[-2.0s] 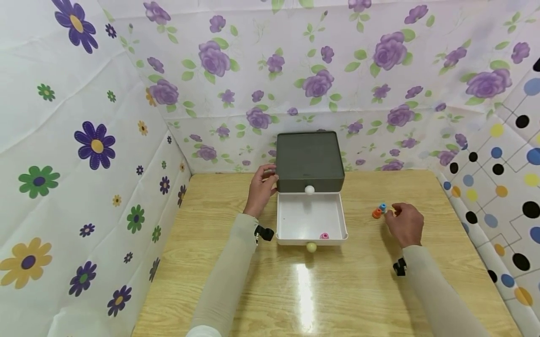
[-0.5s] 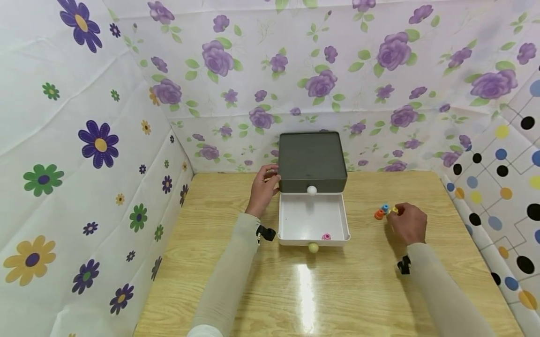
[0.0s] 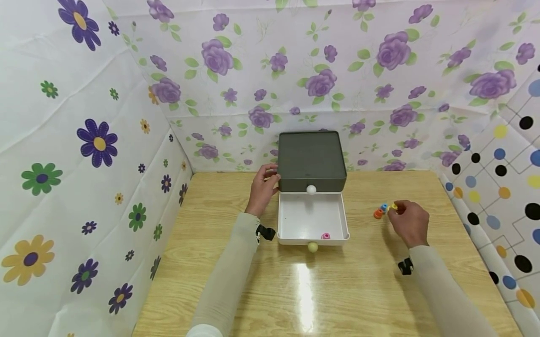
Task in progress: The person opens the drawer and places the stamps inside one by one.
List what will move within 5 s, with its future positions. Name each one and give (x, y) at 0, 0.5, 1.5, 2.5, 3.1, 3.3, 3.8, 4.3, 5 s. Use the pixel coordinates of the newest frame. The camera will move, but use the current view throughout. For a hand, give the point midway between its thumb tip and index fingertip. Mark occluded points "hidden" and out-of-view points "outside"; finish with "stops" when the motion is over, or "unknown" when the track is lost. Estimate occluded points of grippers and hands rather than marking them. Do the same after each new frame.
yellow stamp: (392, 207) (378, 202) (336, 206) (325, 220) (325, 229) stops
right hand: (387, 205) (373, 200) (332, 204) (320, 219) (320, 218) (320, 218) (315, 224) (315, 240) (311, 249)

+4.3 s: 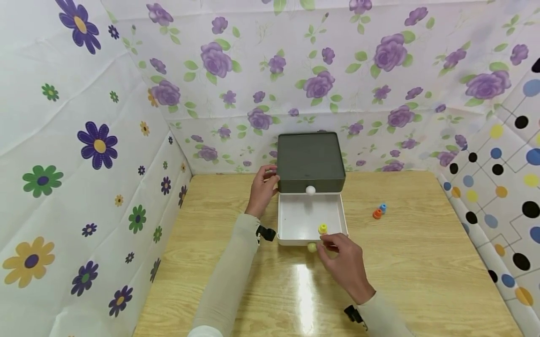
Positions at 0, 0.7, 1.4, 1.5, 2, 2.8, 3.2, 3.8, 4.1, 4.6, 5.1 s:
white drawer with olive knob: (311, 220) (311, 220) (312, 220) (312, 220) (312, 219) (311, 211) (310, 205) (309, 198) stops
right hand: (315, 241) (311, 249) (307, 247) (307, 246) (306, 243) (307, 226) (306, 214) (304, 202) (305, 202) (305, 206) (304, 211)

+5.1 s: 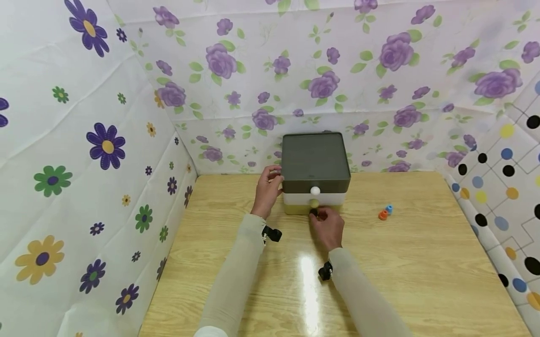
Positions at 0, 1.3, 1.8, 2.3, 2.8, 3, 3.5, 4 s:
olive drawer with dark knob: (308, 210) (310, 210) (311, 213) (313, 217) (313, 222) (313, 223) (314, 227) (313, 231)
right hand: (309, 212) (308, 213) (307, 217) (307, 223) (307, 233) (307, 238) (308, 247) (306, 255)

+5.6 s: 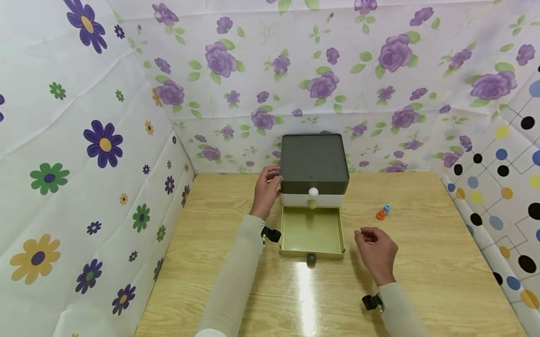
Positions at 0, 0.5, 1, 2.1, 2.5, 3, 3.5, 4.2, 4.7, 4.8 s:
orange stamp: (381, 214) (381, 214) hidden (385, 212) (386, 213) (364, 210) (336, 217) (324, 231) (322, 241) (322, 241)
right hand: (353, 229) (373, 214) (378, 207) (376, 210) (376, 210) (359, 205) (331, 214) (319, 228) stops

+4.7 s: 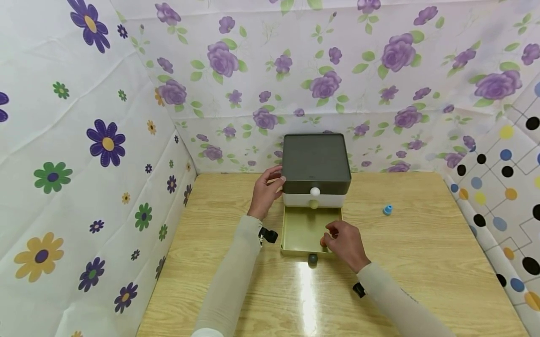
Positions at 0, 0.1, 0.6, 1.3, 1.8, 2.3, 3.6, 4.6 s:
blue stamp: (387, 210) (387, 210) (387, 210) (387, 210) (387, 210) (389, 208) (388, 207) (376, 205)
right hand: (321, 229) (321, 229) (330, 221) (359, 207) (379, 204) (384, 205) (381, 204) (370, 201)

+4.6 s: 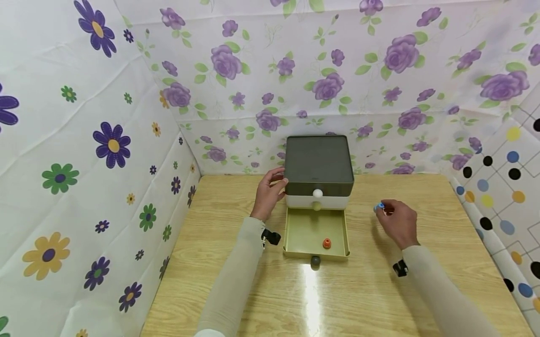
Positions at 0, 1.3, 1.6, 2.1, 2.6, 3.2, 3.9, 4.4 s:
blue stamp: (379, 207) (339, 214) (333, 216) (328, 220) (326, 222) (323, 235) stops
right hand: (373, 203) (334, 211) (327, 214) (323, 218) (320, 220) (321, 221) (319, 231) (316, 249)

